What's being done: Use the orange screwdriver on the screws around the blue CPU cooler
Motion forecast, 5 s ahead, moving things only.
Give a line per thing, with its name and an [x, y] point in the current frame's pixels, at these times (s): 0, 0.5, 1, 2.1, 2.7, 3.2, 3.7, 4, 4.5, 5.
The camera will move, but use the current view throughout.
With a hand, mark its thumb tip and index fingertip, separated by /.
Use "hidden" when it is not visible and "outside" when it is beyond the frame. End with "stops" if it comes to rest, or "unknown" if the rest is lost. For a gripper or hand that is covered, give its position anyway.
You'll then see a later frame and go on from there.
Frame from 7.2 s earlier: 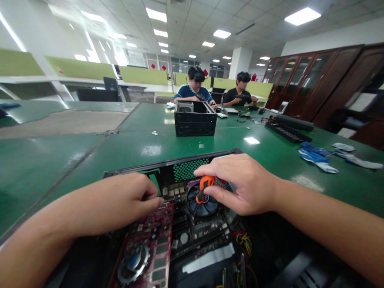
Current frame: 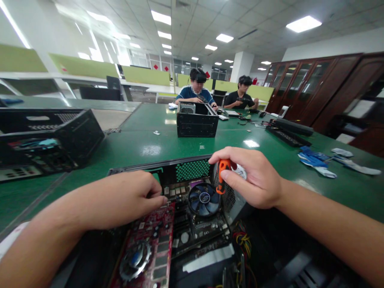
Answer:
orange-handled screwdriver: [222, 178] [222, 177] [222, 179] [217, 178] [205, 185] [204, 190] [204, 189] [205, 187] [208, 187] [225, 175]
right hand: [219, 174]/[206, 171] [221, 175]/[210, 174] [220, 177]/[212, 177] [216, 180]/[210, 168] [204, 188]/[204, 175] [201, 194]/[201, 182] [203, 192]/[201, 181] [205, 190]/[198, 177] [204, 191]/[201, 181] [221, 178]/[221, 176]

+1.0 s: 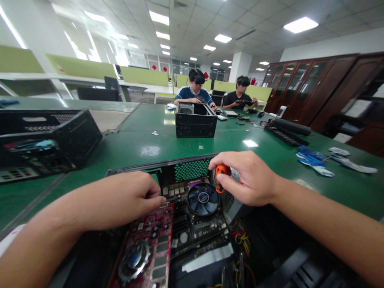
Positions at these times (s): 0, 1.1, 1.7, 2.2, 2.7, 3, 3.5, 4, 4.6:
orange-handled screwdriver: [221, 178] [216, 178] [204, 185] [203, 190] [203, 189] [204, 187] [207, 187] [224, 175] [222, 177]
right hand: [219, 176]/[211, 177] [215, 180]/[209, 168] [203, 188]/[203, 175] [201, 194]/[200, 182] [202, 192]/[200, 181] [204, 190]/[197, 177] [203, 191]/[200, 181] [220, 178]/[220, 176] [215, 176]/[218, 177]

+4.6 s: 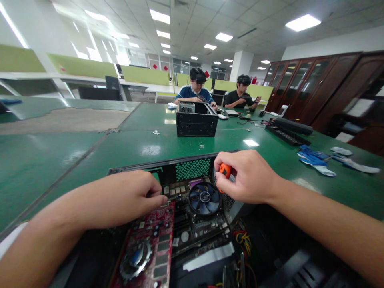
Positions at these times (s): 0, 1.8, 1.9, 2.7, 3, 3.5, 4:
orange-handled screwdriver: [223, 176] [208, 185] [209, 189] [226, 175] [226, 175] [225, 175] [223, 176]
right hand: [216, 176]/[219, 176] [206, 189]/[195, 181] [203, 194]/[194, 183] [221, 176]/[222, 177] [220, 177]/[221, 178] [220, 177]/[222, 178] [224, 181]/[218, 175]

